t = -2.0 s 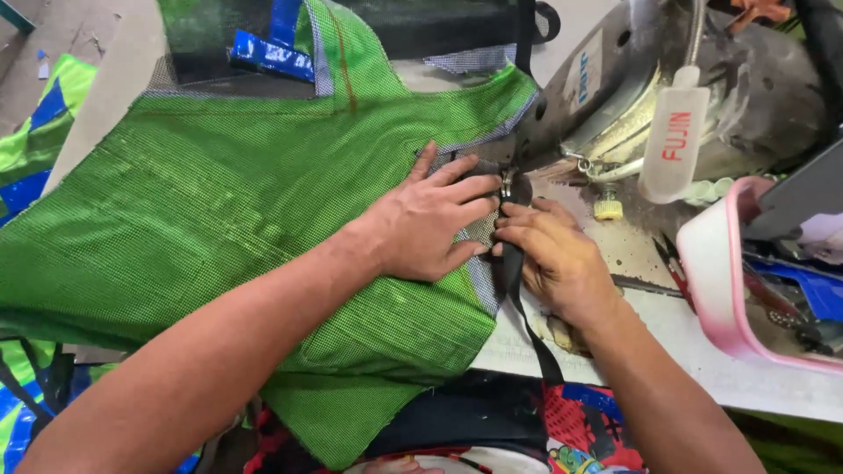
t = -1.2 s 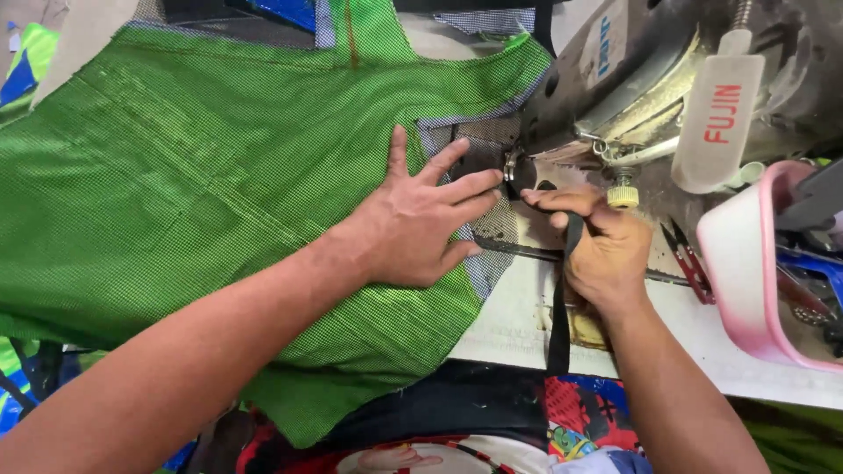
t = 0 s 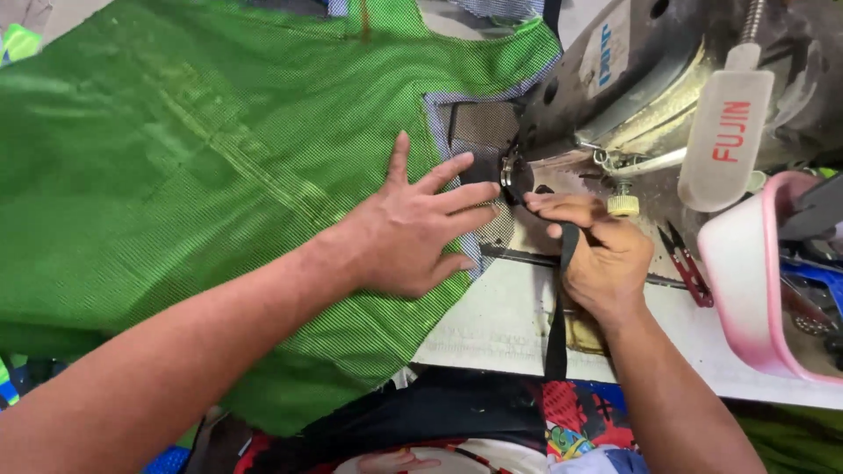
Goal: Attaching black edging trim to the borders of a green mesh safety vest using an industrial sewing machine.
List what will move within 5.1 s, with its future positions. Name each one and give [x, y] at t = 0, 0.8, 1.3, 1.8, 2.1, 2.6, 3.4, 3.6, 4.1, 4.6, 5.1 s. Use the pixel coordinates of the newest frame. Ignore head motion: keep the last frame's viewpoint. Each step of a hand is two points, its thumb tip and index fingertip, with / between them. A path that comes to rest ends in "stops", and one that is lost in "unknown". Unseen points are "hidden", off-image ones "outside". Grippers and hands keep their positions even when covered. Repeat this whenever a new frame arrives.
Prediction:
green mesh safety vest: [241, 171] [265, 132] [263, 127] [241, 146] [237, 149] [247, 138] [240, 150] [242, 155] [239, 164] [262, 200] [267, 209]
black edging trim strip: [568, 242] [528, 260] [516, 257] [531, 247] [566, 235] [528, 261] [554, 247] [533, 254] [529, 255] [572, 238] [525, 265]
left hand: [474, 271]/[501, 215] [453, 253]/[495, 212] [463, 245]/[497, 200] [477, 239]/[501, 182] [460, 246]/[495, 206] [454, 243]/[497, 207] [457, 241]/[496, 202] [460, 240]/[497, 202] [467, 243]/[495, 199] [477, 251]/[496, 199] [479, 257]/[498, 203]
right hand: [546, 223]/[540, 220] [511, 250]/[509, 240] [511, 240]/[501, 231] [523, 225]/[510, 216] [549, 208]/[535, 208] [515, 243]/[506, 236] [535, 220]/[524, 217] [518, 234]/[510, 224] [517, 234]/[507, 227] [547, 209]/[540, 209] [529, 246]/[512, 239]

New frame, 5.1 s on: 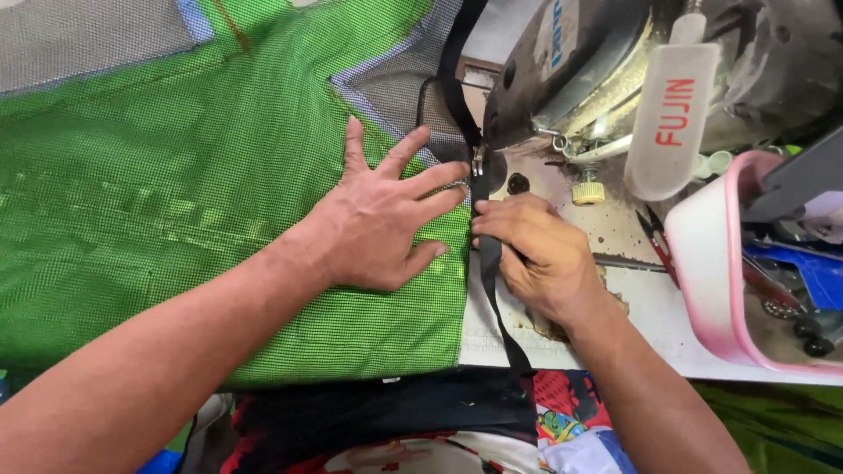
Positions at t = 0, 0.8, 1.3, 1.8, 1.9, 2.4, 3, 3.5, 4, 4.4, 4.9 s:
green mesh safety vest: [217, 211] [219, 209] [212, 195] [219, 200] [221, 196] [222, 181] [221, 166] [224, 165] [224, 158] [223, 153] [212, 152]
black edging trim strip: [490, 257] [491, 253] [482, 247] [524, 256] [504, 264] [492, 258] [486, 242] [498, 260] [485, 250] [488, 239] [519, 261]
left hand: [447, 250]/[464, 193] [444, 240]/[464, 194] [445, 219]/[465, 179] [451, 260]/[468, 202] [450, 261]/[466, 200] [451, 250]/[468, 192] [456, 214]/[467, 154] [458, 255]/[463, 189] [463, 239]/[465, 176] [468, 224]/[468, 160] [455, 253]/[464, 189]
right hand: [493, 237]/[477, 231] [479, 236]/[473, 227] [483, 223]/[470, 216] [498, 236]/[498, 229] [481, 248]/[481, 240] [495, 245]/[478, 236] [491, 220]/[474, 214] [498, 235]/[479, 237] [492, 235]/[474, 222] [485, 219]/[477, 211] [493, 250]/[496, 234]

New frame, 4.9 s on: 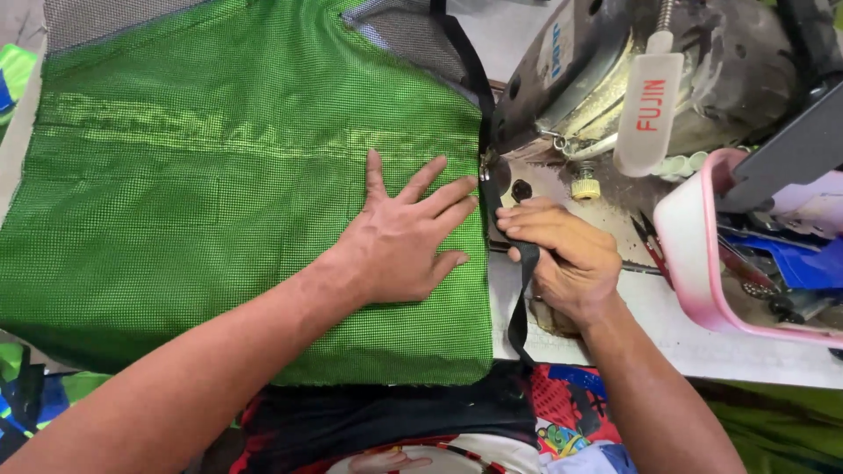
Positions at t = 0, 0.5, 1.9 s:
green mesh safety vest: [253, 161] [261, 155] [282, 172]
black edging trim strip: [527, 261] [500, 265] [549, 324]
left hand: [467, 257]/[475, 198] [464, 250]/[475, 195] [505, 266]/[503, 290]
right hand: [504, 251]/[506, 236] [503, 257]/[488, 246] [594, 429]/[569, 401]

